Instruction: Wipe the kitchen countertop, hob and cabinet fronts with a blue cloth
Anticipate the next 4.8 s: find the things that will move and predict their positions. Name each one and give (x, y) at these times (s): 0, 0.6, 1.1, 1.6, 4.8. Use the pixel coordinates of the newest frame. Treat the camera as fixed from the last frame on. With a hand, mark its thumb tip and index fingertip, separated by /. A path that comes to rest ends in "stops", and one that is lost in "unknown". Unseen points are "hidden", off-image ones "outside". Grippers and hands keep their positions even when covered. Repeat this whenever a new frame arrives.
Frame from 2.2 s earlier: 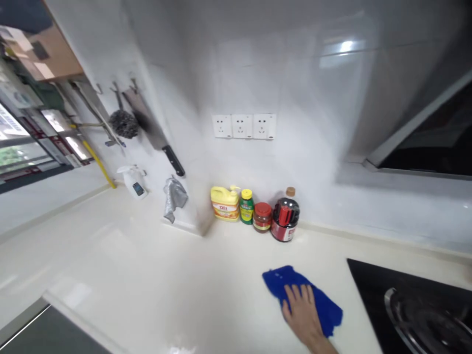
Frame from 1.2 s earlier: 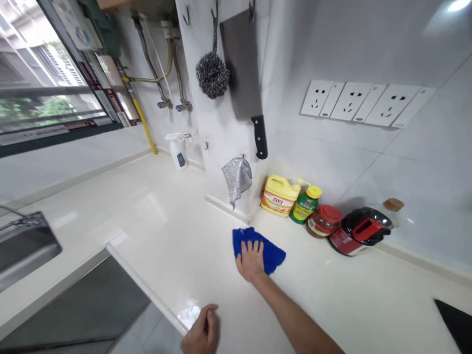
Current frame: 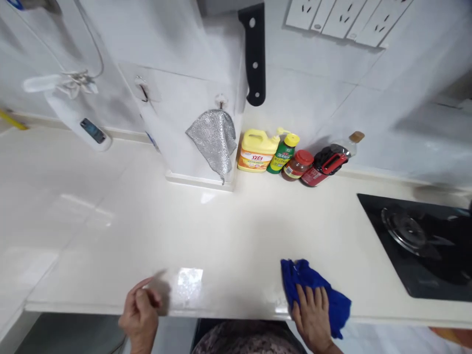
blue cloth: (315, 295) (184, 279) (265, 275) (217, 292) (109, 174)
left hand: (144, 289)/(150, 280) (131, 285)/(138, 277) (31, 333)/(49, 319) (18, 301)/(34, 290) unknown
right hand: (295, 300)/(295, 285) (159, 325)/(161, 295) (259, 298)/(249, 286) (192, 311)/(201, 288) (95, 186)/(97, 175)

